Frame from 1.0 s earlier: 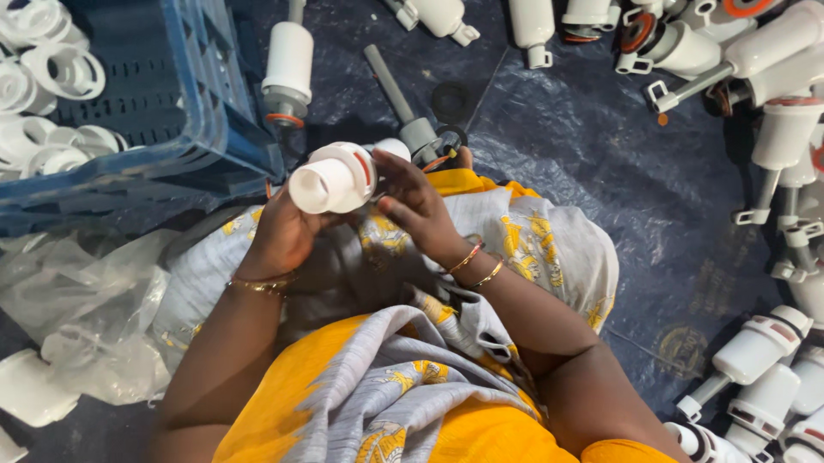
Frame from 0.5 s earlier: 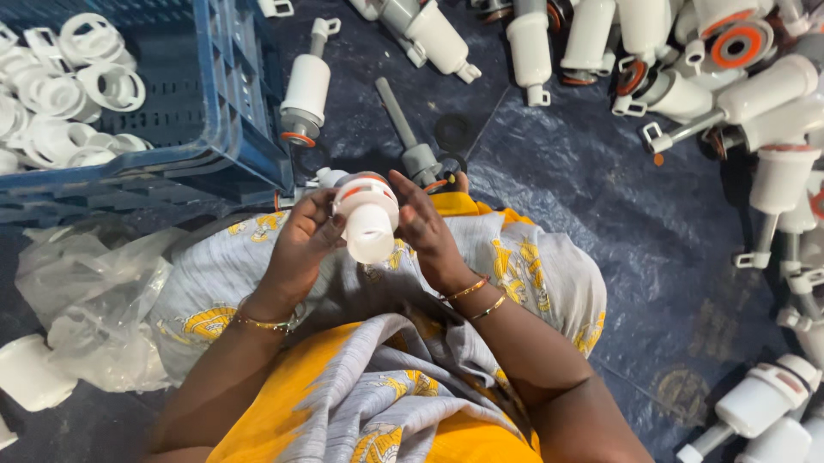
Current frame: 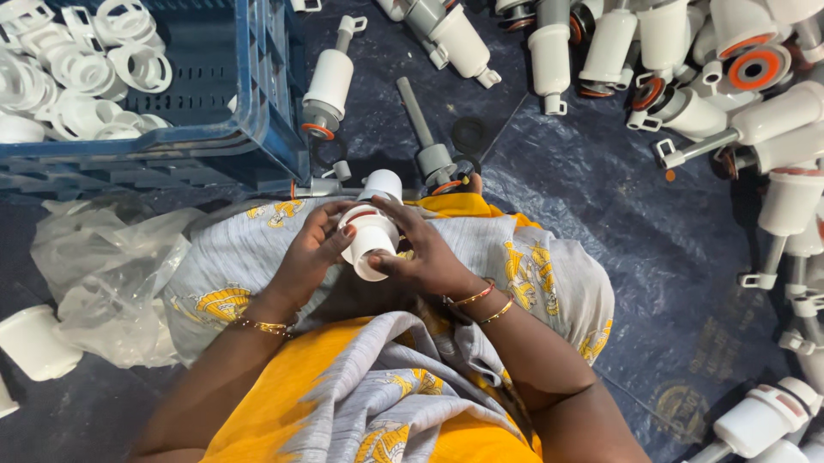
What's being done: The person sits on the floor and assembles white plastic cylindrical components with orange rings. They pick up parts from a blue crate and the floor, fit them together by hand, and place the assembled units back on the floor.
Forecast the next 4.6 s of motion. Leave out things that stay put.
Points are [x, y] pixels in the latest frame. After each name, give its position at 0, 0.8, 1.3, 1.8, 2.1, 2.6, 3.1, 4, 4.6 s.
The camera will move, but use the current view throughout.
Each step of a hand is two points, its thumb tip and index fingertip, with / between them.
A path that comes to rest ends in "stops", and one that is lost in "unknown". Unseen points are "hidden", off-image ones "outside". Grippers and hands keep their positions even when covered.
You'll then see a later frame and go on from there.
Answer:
white and grey valve cylinder with orange ring: [381, 193] [371, 196] [367, 190] [361, 179] [336, 177] [381, 181] [383, 187] [392, 194] [393, 197]
white slotted threaded valve base: [371, 240] [379, 248] [376, 238] [378, 231] [375, 231] [394, 261] [398, 273] [403, 273] [405, 274]
left hand: [349, 229]/[354, 206] [360, 236]/[367, 224] [355, 230]/[359, 210] [353, 233]/[352, 213] [359, 231]/[346, 209] [389, 253]/[379, 230] [396, 275]/[381, 250] [398, 279]/[387, 257] [405, 285]/[395, 259]
right hand: [372, 264]/[377, 199] [381, 266]/[378, 210] [378, 255]/[385, 209] [383, 253]/[385, 205] [383, 255]/[383, 194] [404, 206]/[390, 209] [414, 215]/[405, 225] [408, 222]/[409, 232] [421, 217]/[414, 233]

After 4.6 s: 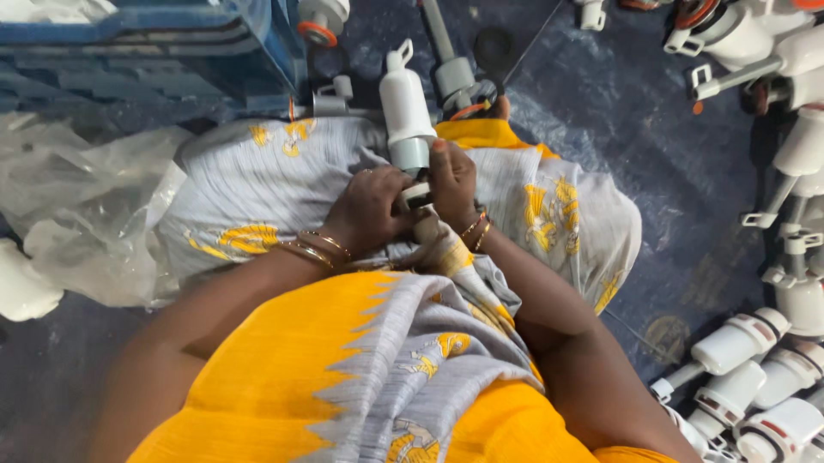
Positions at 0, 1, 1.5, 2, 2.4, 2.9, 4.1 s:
white and grey valve cylinder with orange ring: [407, 118] [400, 118] [387, 125] [385, 122] [397, 87] [401, 91] [374, 48]
white slotted threaded valve base: [418, 206] [391, 194] [408, 209] [406, 206] [427, 99] [473, 94] [432, 93]
left hand: [420, 217]/[409, 189] [398, 214]/[393, 196] [416, 229]/[411, 206] [411, 228]/[406, 202] [414, 79]/[400, 75] [402, 89]/[413, 82] [408, 104]/[396, 70]
right hand: [437, 143]/[426, 161] [409, 135]/[398, 148] [419, 154]/[411, 177] [409, 158]/[408, 173] [430, 155]/[446, 76] [473, 99]/[467, 84] [451, 119]/[446, 79]

